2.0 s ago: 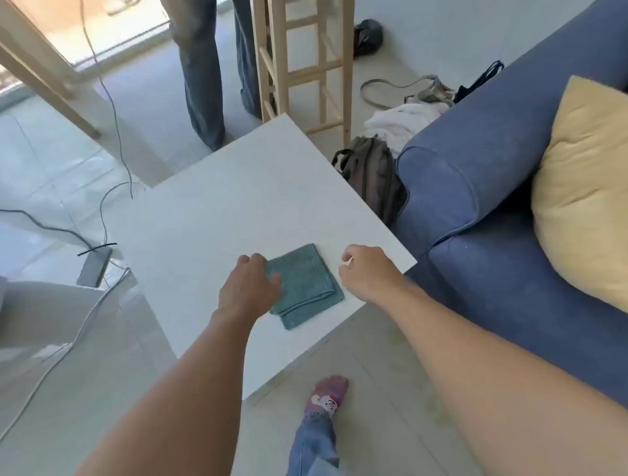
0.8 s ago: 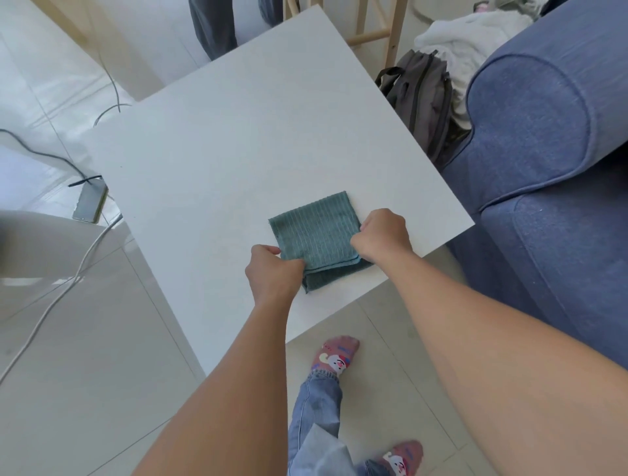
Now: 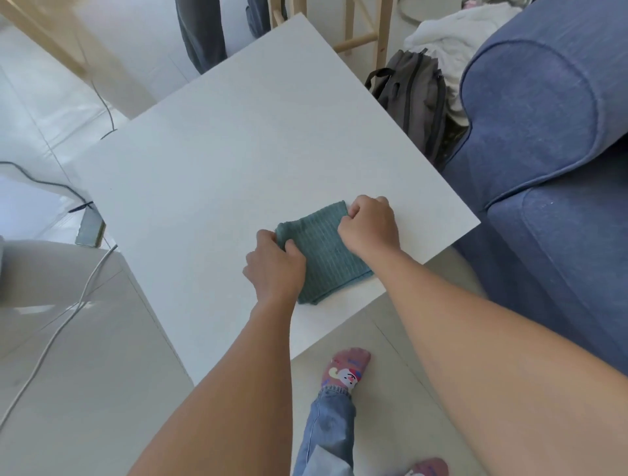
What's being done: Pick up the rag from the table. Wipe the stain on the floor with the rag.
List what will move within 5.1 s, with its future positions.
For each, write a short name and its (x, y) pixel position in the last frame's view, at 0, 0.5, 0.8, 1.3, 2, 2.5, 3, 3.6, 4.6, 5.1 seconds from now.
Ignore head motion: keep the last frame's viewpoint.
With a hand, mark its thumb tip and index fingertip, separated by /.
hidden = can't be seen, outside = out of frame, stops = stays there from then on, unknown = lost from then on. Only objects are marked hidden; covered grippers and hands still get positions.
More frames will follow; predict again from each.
teal ribbed rag: (324, 252) (445, 279) (553, 378) (508, 412) (494, 403) (496, 414) (502, 426) (510, 417) (482, 406) (467, 412)
left hand: (286, 241)/(281, 244) (434, 251)/(449, 230) (560, 369)/(562, 342) (504, 406)/(519, 394) (479, 367)/(500, 352) (446, 372)/(493, 351) (446, 374)/(494, 354) (446, 373)/(494, 352) (432, 377)/(478, 352) (398, 363)/(424, 319)
right hand: (355, 220)/(351, 221) (476, 267)/(476, 246) (597, 371)/(600, 363) (534, 425)/(535, 412) (492, 396)/(508, 389) (486, 404)/(512, 407) (492, 415)/(515, 414) (500, 407)/(525, 403) (467, 397)/(492, 390) (448, 403)/(473, 396)

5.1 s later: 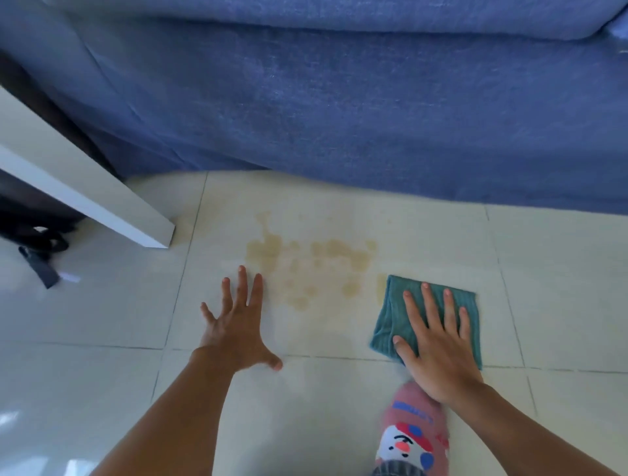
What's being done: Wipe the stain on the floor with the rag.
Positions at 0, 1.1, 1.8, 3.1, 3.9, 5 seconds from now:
teal ribbed rag: (428, 321) (240, 313) (392, 307) (243, 205) (310, 262) (325, 270)
left hand: (284, 367)/(254, 272) (209, 374)/(181, 281) (252, 348)/(225, 255) (226, 339)/(179, 259) (259, 347)/(236, 259) (195, 347)/(142, 323)
right hand: (397, 338)/(411, 294) (211, 343)/(204, 293) (365, 326)/(379, 276) (217, 224)/(225, 184) (282, 281)/(287, 236) (291, 290)/(306, 247)

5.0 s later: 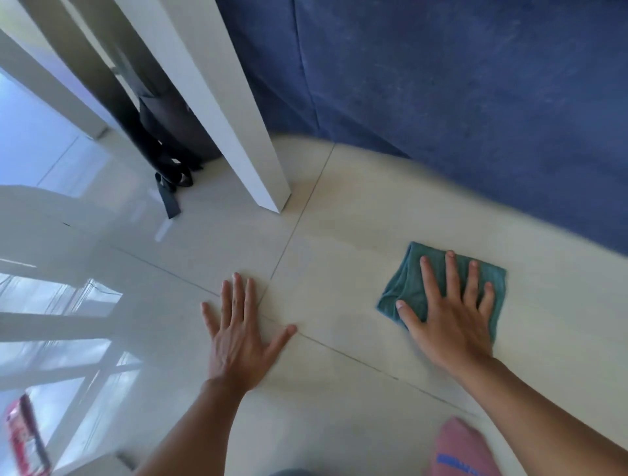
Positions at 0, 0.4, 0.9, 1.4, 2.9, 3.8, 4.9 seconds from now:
teal ribbed rag: (447, 292) (351, 249) (380, 243) (343, 245) (582, 320) (465, 266) (384, 314)
left hand: (291, 323)/(246, 278) (282, 318)/(246, 280) (279, 317)/(247, 280) (269, 311)/(246, 279) (376, 322)/(355, 281) (291, 301)/(272, 270) (249, 302)/(239, 273)
right hand: (402, 300)/(429, 257) (317, 271)/(328, 225) (348, 260)/(362, 215) (311, 266)/(321, 221) (530, 315)/(571, 283) (421, 269)/(451, 234) (348, 344)/(357, 287)

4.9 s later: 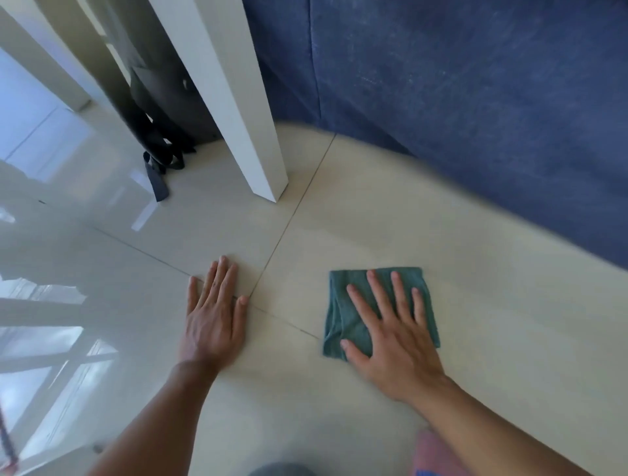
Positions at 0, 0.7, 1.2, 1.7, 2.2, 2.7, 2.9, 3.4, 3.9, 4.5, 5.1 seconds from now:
teal ribbed rag: (380, 312) (296, 332) (450, 323) (445, 325) (527, 238) (457, 300) (455, 303) (530, 327) (454, 325) (457, 325) (458, 287)
left hand: (241, 295)/(231, 265) (229, 294)/(227, 267) (309, 310)/(303, 277) (424, 280)/(424, 267) (489, 217)/(489, 213) (402, 307)/(408, 258) (399, 355)/(397, 255) (399, 361)/(395, 255) (432, 343)/(409, 277) (428, 309)/(425, 307) (448, 269)/(418, 240)
right hand: (343, 341)/(354, 283) (272, 374)/(264, 314) (411, 343)/(425, 291) (478, 296)/(470, 283) (576, 243)/(570, 231) (455, 302)/(460, 273) (403, 308)/(418, 263) (477, 305)/(507, 276) (496, 328)/(527, 315) (478, 324)/(493, 334) (483, 269)/(504, 269)

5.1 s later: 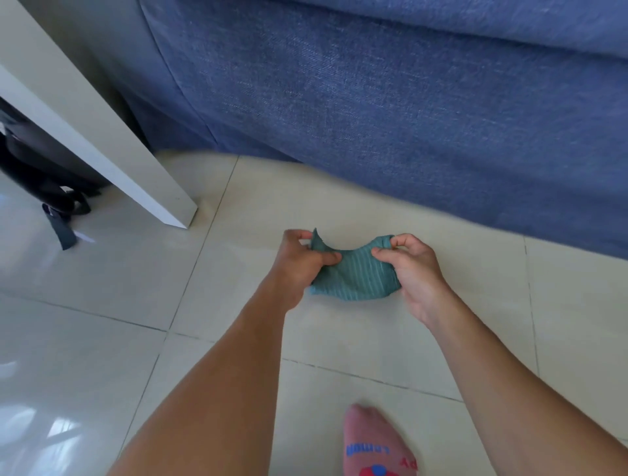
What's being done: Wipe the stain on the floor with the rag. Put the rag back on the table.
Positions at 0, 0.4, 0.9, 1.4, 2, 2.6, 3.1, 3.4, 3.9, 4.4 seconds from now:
teal ribbed rag: (353, 271) (344, 228) (333, 271) (408, 259) (417, 301) (344, 311) (350, 324) (358, 345) (351, 320) (358, 311)
left hand: (341, 257)/(315, 237) (332, 217)/(319, 184) (301, 289)/(300, 243) (295, 315)/(292, 256) (285, 308)/(293, 266) (312, 284)/(307, 270) (327, 318)/(328, 313) (333, 353)/(335, 353) (326, 287)/(314, 285) (325, 293)/(318, 288)
right hand: (370, 251)/(384, 247) (360, 216)/(371, 185) (337, 284)/(337, 252) (378, 283)/(387, 250) (383, 323)/(393, 287) (365, 282)/(370, 270) (375, 320)/(374, 313) (395, 357)/(395, 365) (386, 295)/(395, 304) (388, 308)/(396, 309)

